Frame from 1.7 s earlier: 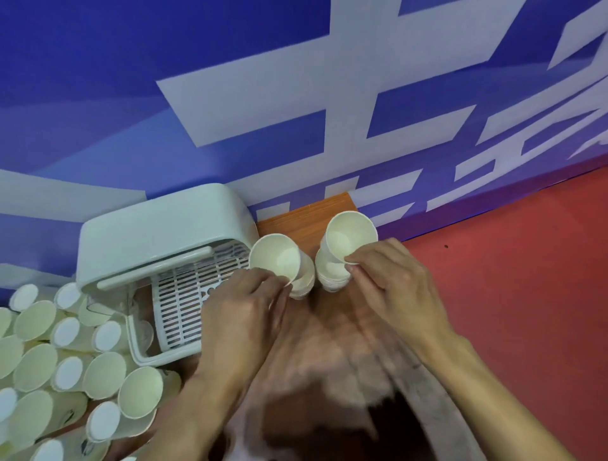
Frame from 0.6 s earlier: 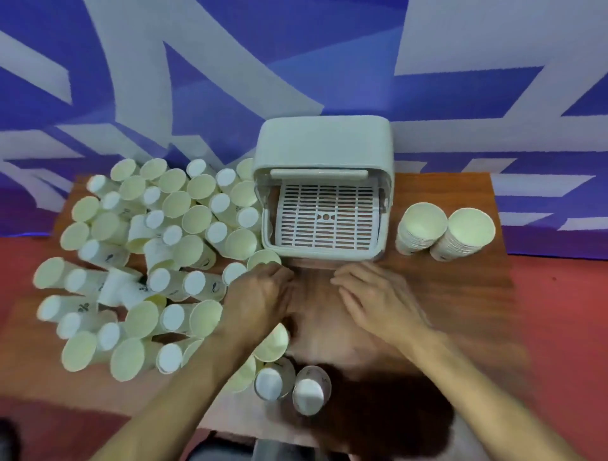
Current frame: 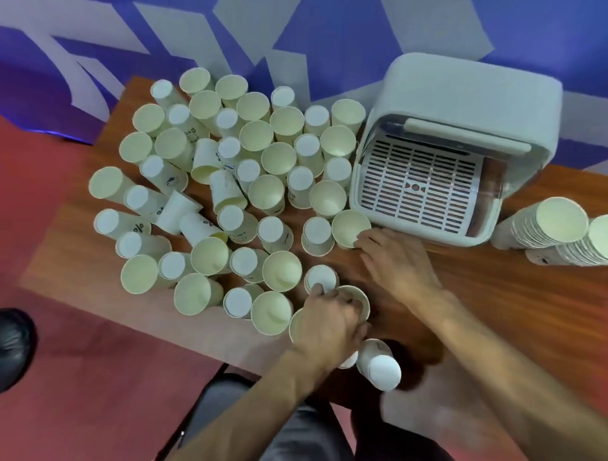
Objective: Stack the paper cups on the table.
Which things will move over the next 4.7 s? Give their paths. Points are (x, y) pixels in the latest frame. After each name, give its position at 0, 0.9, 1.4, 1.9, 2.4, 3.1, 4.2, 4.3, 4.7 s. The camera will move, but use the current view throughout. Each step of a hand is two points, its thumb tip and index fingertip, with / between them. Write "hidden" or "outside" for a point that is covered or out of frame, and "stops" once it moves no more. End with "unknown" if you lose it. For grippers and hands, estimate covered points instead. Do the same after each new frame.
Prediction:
white paper cup: (353, 302) (525, 253) (600, 196) (554, 218) stops
white paper cup: (351, 229) outside outside outside stops
white paper cup: (298, 326) (298, 326) (298, 326) (298, 326) (298, 326) (317, 326) (335, 292) (341, 285) (467, 251)
white paper cup: (321, 279) (321, 279) (321, 279) (321, 279) (321, 279) (315, 276) (347, 268) (368, 258) (551, 249)
left hand: (366, 331)/(348, 324) (525, 279)/(508, 282) (576, 223)/(586, 229) (546, 240)/(539, 243) (498, 243)/(476, 244) (306, 350)/(304, 337) (318, 328)/(320, 325) (324, 321)/(329, 318) (477, 281)/(474, 279)
right hand: (367, 254)/(362, 246) outside/(607, 280) outside outside/(605, 257) (507, 284)/(496, 281) (331, 295)/(317, 261) (362, 279)/(351, 270) (372, 275)/(367, 270) (557, 274)/(563, 269)

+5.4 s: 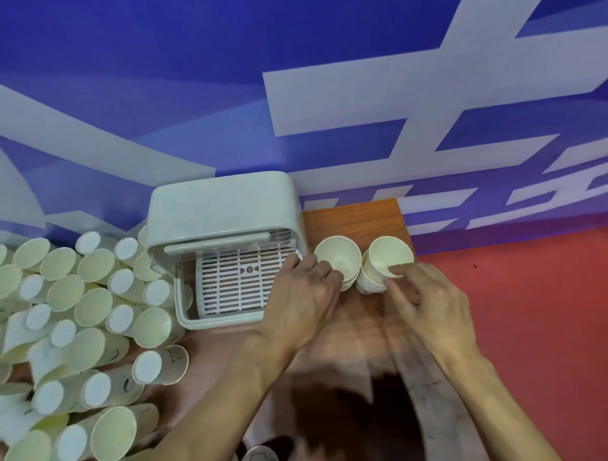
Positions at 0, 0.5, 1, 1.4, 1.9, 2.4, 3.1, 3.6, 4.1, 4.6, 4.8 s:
white paper cup: (117, 431) (117, 431) (127, 417) (135, 407) (145, 394) (173, 379) (308, 326) (330, 313) (327, 316) stops
white paper cup: (159, 366) (159, 366) (156, 369) (154, 371) (188, 365) (211, 359) (363, 317) (372, 314) (366, 316) stops
white paper cup: outside outside outside outside outside outside outside outside outside outside (220, 412)
white paper cup: (260, 454) (260, 454) (260, 454) (260, 454) (260, 454) (260, 454) (260, 454) (260, 454) (260, 454) outside (252, 414)
left hand: (333, 281)/(330, 286) (336, 287)/(338, 285) (165, 380)/(160, 375) (137, 415)/(124, 415) (143, 445)/(136, 441) (174, 404)/(164, 416) (294, 360)/(291, 364) (307, 347)/(312, 336) (229, 412)/(221, 407) outside (220, 452)/(198, 422)
right hand: (393, 284)/(394, 272) (388, 280)/(387, 280) (240, 366)/(229, 360) (168, 382)/(132, 358) (202, 393)/(187, 363) (219, 377)/(205, 332) (369, 347)/(366, 340) (376, 356)/(369, 338) (237, 437)/(241, 421) outside (247, 455)/(246, 415)

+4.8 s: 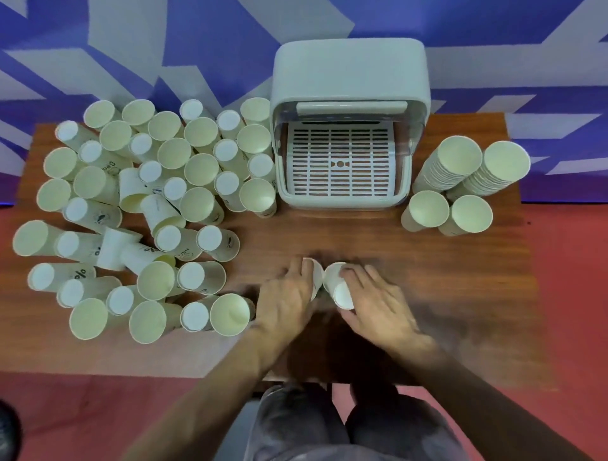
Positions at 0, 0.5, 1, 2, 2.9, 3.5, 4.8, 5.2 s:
white paper cup: (313, 278) (315, 287) (353, 230) (430, 206) (430, 212) (430, 212) (430, 212) hidden
white paper cup: (339, 285) (344, 288) (401, 241) (478, 214) (463, 225) (463, 225) (463, 225) hidden
white paper cup: (198, 316) (198, 316) (198, 316) (198, 316) (202, 317) (223, 305) (437, 183) (438, 198)
white paper cup: (231, 315) (231, 315) (231, 315) (231, 315) (228, 314) (245, 294) (517, 198) (494, 211)
left hand: (319, 303)/(303, 275) (321, 283)/(303, 271) (361, 254)/(352, 251) (440, 228)/(437, 227) (189, 334)/(190, 306) (233, 323)/(214, 297) (449, 202)/(441, 204) (446, 214)/(438, 219)
right hand: (344, 309)/(344, 279) (337, 297)/(354, 281) (412, 265)/(411, 258) (487, 236)/(479, 233) (268, 315)/(250, 315) (274, 310)/(264, 308) (515, 228)/(508, 224) (492, 239)/(490, 235)

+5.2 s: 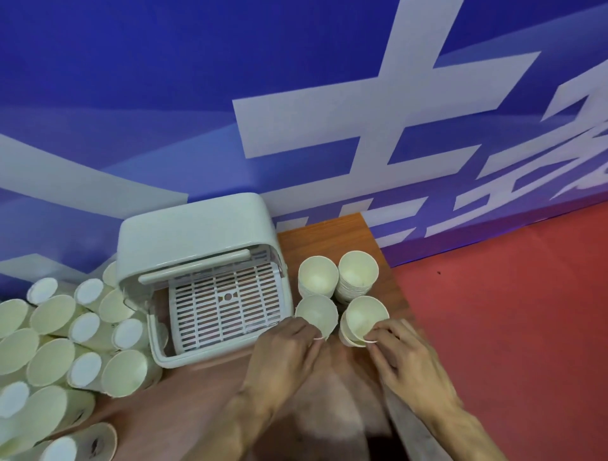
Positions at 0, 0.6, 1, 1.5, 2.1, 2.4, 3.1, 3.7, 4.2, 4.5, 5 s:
white paper cup: (365, 317) (356, 325) (350, 331) (350, 331) (350, 331) (350, 331) (350, 331) (350, 331) (350, 331) (350, 331) hidden
white paper cup: (51, 412) (51, 412) (51, 412) (51, 412) (46, 401) (42, 394) outside (204, 234) (309, 289) (308, 300) (312, 313)
white paper cup: (128, 373) (128, 373) (128, 373) (123, 374) (117, 376) (108, 367) (67, 338) (283, 264) (371, 300) (360, 310) (355, 320)
left hand: (320, 339)/(316, 344) (326, 346)/(319, 342) (310, 319)/(305, 320) (74, 361)/(83, 357) (38, 416)/(34, 427) (29, 419)/(31, 425) outside (210, 288)/(193, 309) (311, 332)/(302, 335) (314, 338)/(307, 342) (309, 374)/(308, 362)
right hand: (372, 348)/(368, 345) (362, 351)/(363, 351) (327, 335)/(323, 335) (112, 368)/(108, 368) (103, 415)/(116, 400) (91, 399)/(102, 389) (54, 372)/(84, 367) (285, 284)/(304, 288) (381, 312)/(387, 318) (374, 334)/(380, 340) (361, 345)/(375, 350)

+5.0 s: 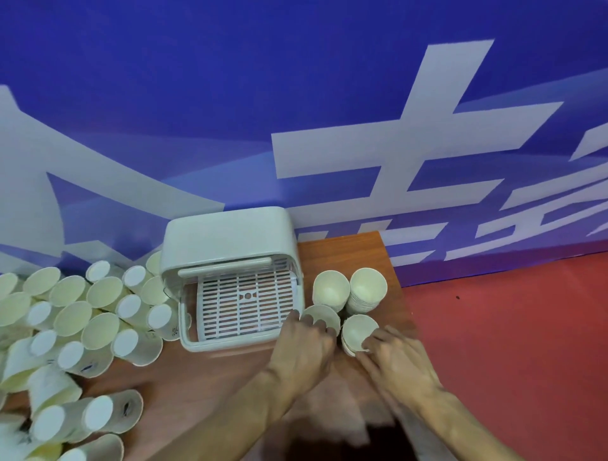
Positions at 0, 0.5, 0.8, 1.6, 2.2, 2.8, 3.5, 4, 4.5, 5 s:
white paper cup: (320, 320) (320, 328) (320, 327) (310, 329) (310, 329) (310, 329) (310, 329) hidden hidden hidden
white paper cup: (136, 346) (136, 346) (136, 346) (132, 347) (143, 348) (152, 387) (160, 332) (312, 314) (322, 324) (322, 329)
white paper cup: (164, 318) (164, 318) (164, 318) (158, 324) (167, 340) (172, 357) (194, 326) (369, 317) (361, 327) (358, 327)
left hand: (312, 374)/(312, 364) (307, 341)/(313, 342) (308, 364)/(313, 356) (112, 365)/(113, 334) (132, 379)/(125, 348) (143, 360)/(144, 343) (150, 339)/(148, 341) (310, 337)/(300, 339) (323, 348)/(317, 344) (309, 367)/(311, 358)
right hand: (362, 356)/(375, 363) (353, 348)/(361, 347) (355, 348)/(362, 346) (148, 335)/(143, 322) (154, 368)/(160, 365) (174, 367)/(161, 349) (175, 350)/(181, 344) (365, 351)/(363, 345) (366, 356)/(366, 345) (359, 345)/(359, 348)

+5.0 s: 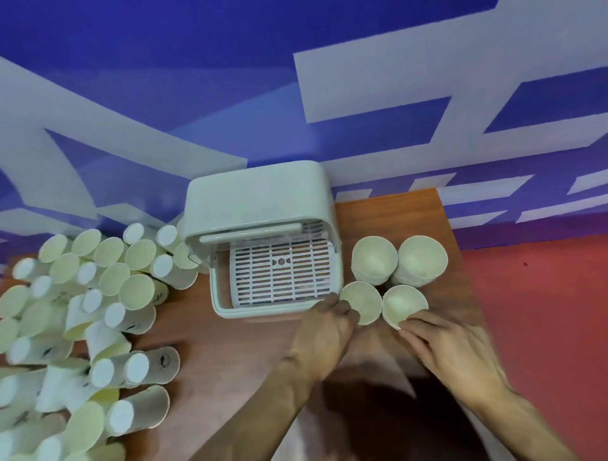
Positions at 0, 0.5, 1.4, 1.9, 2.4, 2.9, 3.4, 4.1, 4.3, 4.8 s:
white paper cup: (139, 292) (139, 292) (131, 280) (117, 282) (261, 295) (350, 292) (359, 301) (368, 303) (368, 303) hidden
white paper cup: (187, 256) (187, 256) (177, 260) (142, 271) (322, 308) (419, 307) (404, 302) (325, 301) hidden hidden
left hand: (344, 344)/(347, 335) (175, 313)/(172, 318) (130, 313)/(117, 306) (117, 303)/(107, 321) (270, 326)/(260, 341) (355, 316)/(345, 324) (359, 319)/(354, 324) (164, 316)/(162, 315) (114, 305)/(112, 304) (115, 296)/(107, 300)
right hand: (404, 328)/(404, 331) (205, 332)/(204, 328) (193, 288)/(184, 282) (151, 288)/(153, 288) (336, 341)/(329, 333) (426, 335)/(420, 331) (404, 331)/(401, 326) (187, 324)/(183, 313) (154, 298)/(151, 279) (160, 283)/(159, 254)

